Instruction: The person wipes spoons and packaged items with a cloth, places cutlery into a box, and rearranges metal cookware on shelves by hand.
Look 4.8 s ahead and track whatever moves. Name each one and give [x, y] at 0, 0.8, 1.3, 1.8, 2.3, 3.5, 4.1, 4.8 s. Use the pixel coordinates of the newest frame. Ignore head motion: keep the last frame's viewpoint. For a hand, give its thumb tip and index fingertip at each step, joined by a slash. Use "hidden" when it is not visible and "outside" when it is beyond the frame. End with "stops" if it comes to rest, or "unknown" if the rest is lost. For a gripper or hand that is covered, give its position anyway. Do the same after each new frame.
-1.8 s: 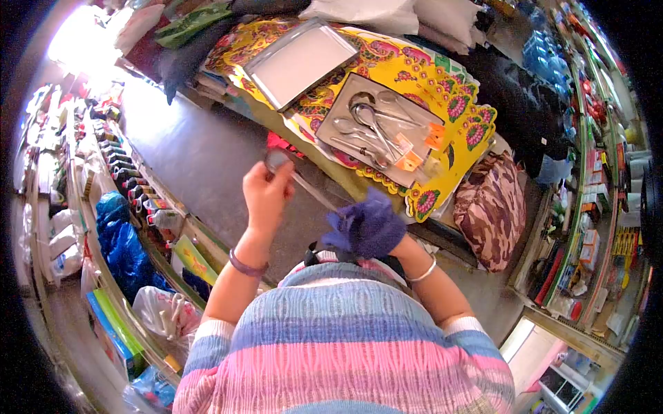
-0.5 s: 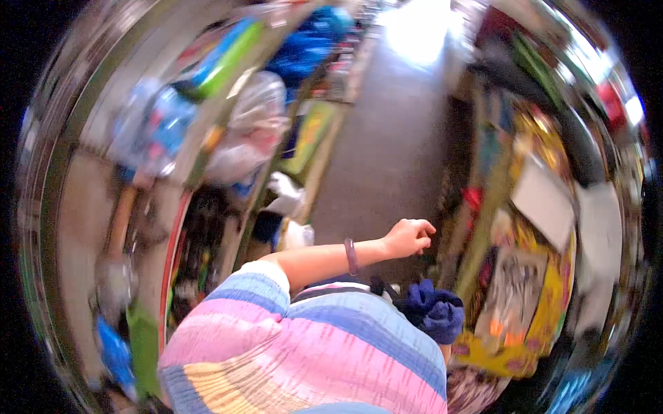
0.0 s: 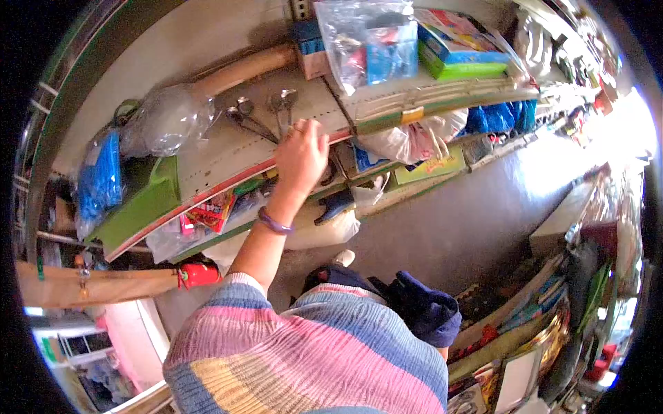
dark blue cloth: [425, 308] [427, 305] [432, 313] [505, 304] [523, 352] [504, 355] [491, 365] [488, 360]
large oval steel serving spoon: [251, 125] [239, 115] [244, 122] [483, 292] [506, 327] [521, 322] [514, 332] [504, 333]
large round steel serving spoon: [257, 120] [245, 112] [255, 114] [464, 256] [498, 287] [511, 260] [530, 268] [521, 265]
left hand: [329, 137]/[321, 130] [246, 131]/[234, 128] [249, 140]/[245, 137] [461, 295]/[459, 282] [487, 317]/[497, 302] [514, 307]/[517, 289] [522, 324]/[528, 307] [525, 296]/[523, 301]
right hand: [425, 302]/[430, 295] [401, 296]/[406, 280] [407, 305]/[414, 290] [496, 291]/[510, 275] [523, 336]/[530, 328] [508, 334]/[508, 339] [495, 347]/[494, 351] [482, 351]/[488, 344]

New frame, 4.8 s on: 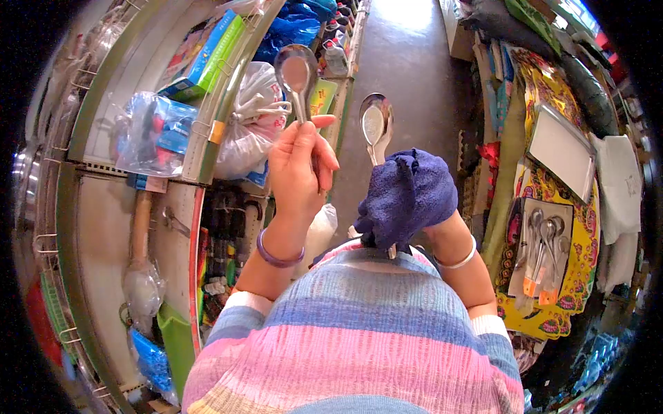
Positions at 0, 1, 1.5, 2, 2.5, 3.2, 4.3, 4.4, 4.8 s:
dark blue cloth: [408, 196] [393, 176] [414, 162] [422, 148] [453, 144] [433, 156] [438, 228] [441, 233] [452, 249]
large oval steel serving spoon: [379, 158] [371, 140] [394, 115] [419, 104] [389, 149] [363, 149] [384, 154] [389, 157] [401, 161]
large round steel serving spoon: [301, 108] [337, 103] [338, 124] [360, 159] [354, 176] [319, 146] [325, 116] [331, 118] [346, 115]
left hand: [306, 124]/[329, 121] [352, 136]/[344, 139] [368, 160]/[355, 164] [373, 188]/[375, 189] [345, 191]/[341, 189] [327, 168]/[324, 167] [371, 137]/[369, 138] [374, 136]/[374, 138] [370, 133]/[381, 132]
right hand: [377, 199]/[378, 186] [357, 165]/[366, 155] [376, 142]/[388, 137] [398, 118]/[402, 116] [413, 153]/[421, 137] [406, 139]/[400, 132] [411, 197]/[414, 197] [416, 202]/[420, 201] [438, 225]/[436, 213]

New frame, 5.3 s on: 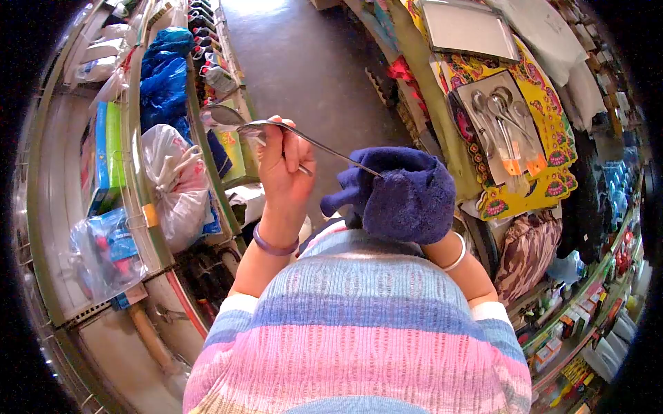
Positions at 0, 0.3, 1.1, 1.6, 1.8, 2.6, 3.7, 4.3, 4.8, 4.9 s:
dark blue cloth: [400, 194] [402, 197] [458, 210] [512, 257] [504, 250] [468, 139] [462, 153] [441, 156] [428, 168] [426, 176]
large oval steel serving spoon: [311, 141] [312, 141] [421, 152] [493, 118] [492, 122] hidden hidden hidden hidden hidden
large round steel serving spoon: [247, 127] [246, 129] [357, 102] [477, 83] [476, 81] [436, 152] [407, 147] [394, 152] [380, 180] [380, 179]
left hand: [260, 127]/[276, 120] [261, 128]/[275, 122] [388, 119]/[386, 117] [484, 102]/[473, 96] [484, 95]/[475, 92] [436, 157]/[430, 173] [392, 171]/[371, 172] [379, 176]/[362, 178] [369, 193]/[353, 193] [369, 192]/[355, 191]
right hand: [373, 179]/[360, 162] [372, 188]/[359, 167] [440, 204]/[449, 190] [508, 240]/[514, 236] [521, 258]/[518, 244] [494, 137]/[477, 115] [424, 147]/[424, 128] [404, 160]/[407, 137] [396, 183]/[392, 170] [395, 186]/[392, 171]

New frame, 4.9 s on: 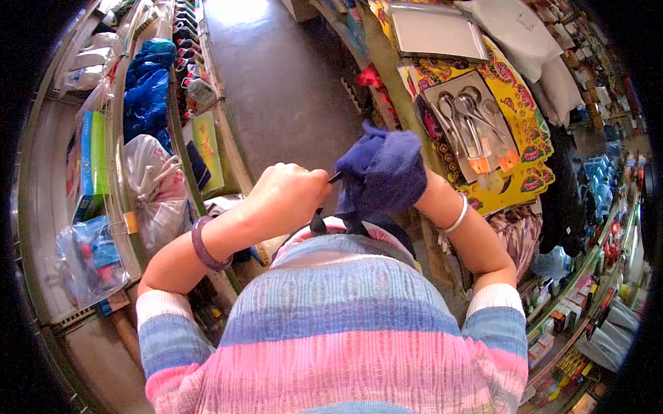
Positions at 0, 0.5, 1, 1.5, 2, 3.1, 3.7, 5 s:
dark blue cloth: [382, 171] [384, 155] [385, 137] [380, 177] [424, 208] [475, 221] [469, 224] [275, 223]
large round steel serving spoon: [337, 176] [345, 152] [368, 131] [350, 121] [398, 131] [475, 150] [465, 121] hidden
left hand: [326, 189]/[312, 189] [330, 176]/[321, 182] [347, 171]/[340, 179] [351, 133]/[347, 139] [396, 121]/[393, 130] [472, 136]/[470, 144] [461, 118]/[460, 126] [146, 322]/[147, 331]
right hand: [353, 183]/[348, 168] [379, 140]/[364, 130] [371, 121]/[366, 112] [344, 169]/[351, 160] [398, 190]/[397, 197] [486, 208]/[474, 199] [492, 209]/[468, 195] [255, 226]/[263, 207]

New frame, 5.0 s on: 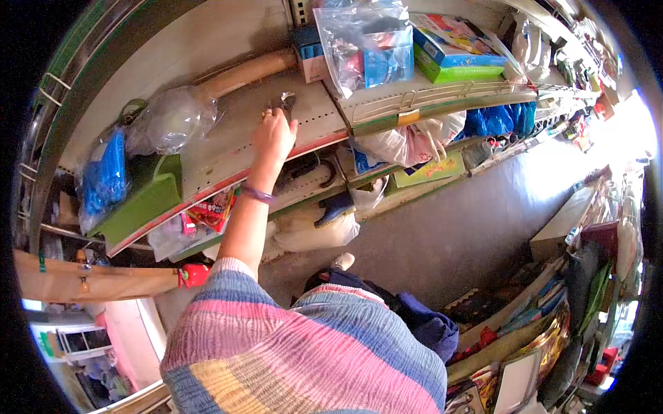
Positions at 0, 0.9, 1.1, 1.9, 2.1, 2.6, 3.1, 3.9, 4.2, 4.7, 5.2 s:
dark blue cloth: [427, 325] [448, 328] [485, 319] [509, 335] [496, 327] [514, 343] [494, 342] [446, 372] [408, 401] outside [419, 399]
small oval steel spoon: [276, 109] [362, 130] [469, 243] [492, 313] [506, 301] [501, 320] [521, 316] [485, 337] [470, 379] outside hidden
left hand: [292, 118]/[277, 116] [351, 143]/[350, 144] [447, 255]/[446, 254] [480, 320]/[487, 316] [481, 320]/[486, 317] [486, 326]/[486, 323] [485, 324]/[482, 325] [497, 341]/[491, 342] [479, 379]/[475, 379] outside [463, 342]/[462, 341]
right hand: [430, 314]/[434, 307] [446, 313]/[449, 305] [495, 312]/[496, 290] [505, 315]/[512, 311] [493, 308]/[497, 306] [517, 321]/[519, 319] [494, 321]/[502, 317] [453, 359]/[449, 352] [423, 394]/[414, 388] outside [420, 385]/[418, 387]

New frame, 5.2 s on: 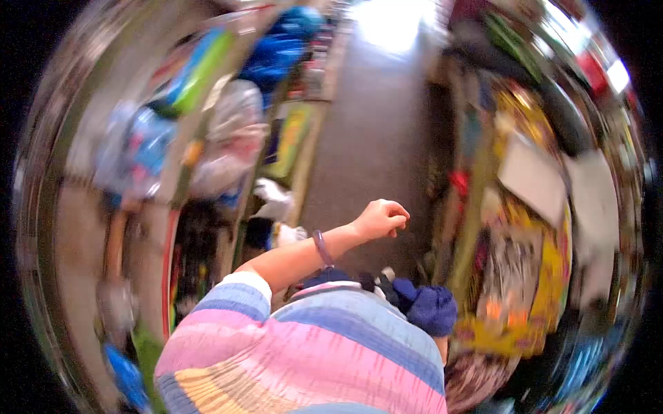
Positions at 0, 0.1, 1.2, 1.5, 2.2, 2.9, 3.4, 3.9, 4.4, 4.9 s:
dark blue cloth: [426, 306] [415, 294] [328, 234] [350, 209] [393, 219] [365, 217] [382, 243] [393, 276] [428, 324] [444, 368]
small round steel spoon: hidden hidden [211, 192] [302, 232] [327, 223] [343, 221] [373, 208] [380, 232] [462, 269] [525, 303]
left hand: [402, 221]/[404, 220] [361, 197]/[362, 195] [208, 223]/[209, 223] [298, 245]/[296, 239] [303, 237]/[301, 233] [323, 236]/[323, 234] [339, 212]/[338, 217] [382, 212]/[379, 222] [455, 234]/[451, 242] [517, 285]/[512, 289]
right hand: [408, 294]/[412, 297] [396, 284]/[400, 288] [305, 225]/[315, 218] [326, 202]/[333, 183] [357, 213]/[364, 204] [344, 203]/[342, 199] [343, 235]/[354, 233] [369, 261]/[378, 256] [426, 311]/[425, 309] [440, 360]/[442, 359]

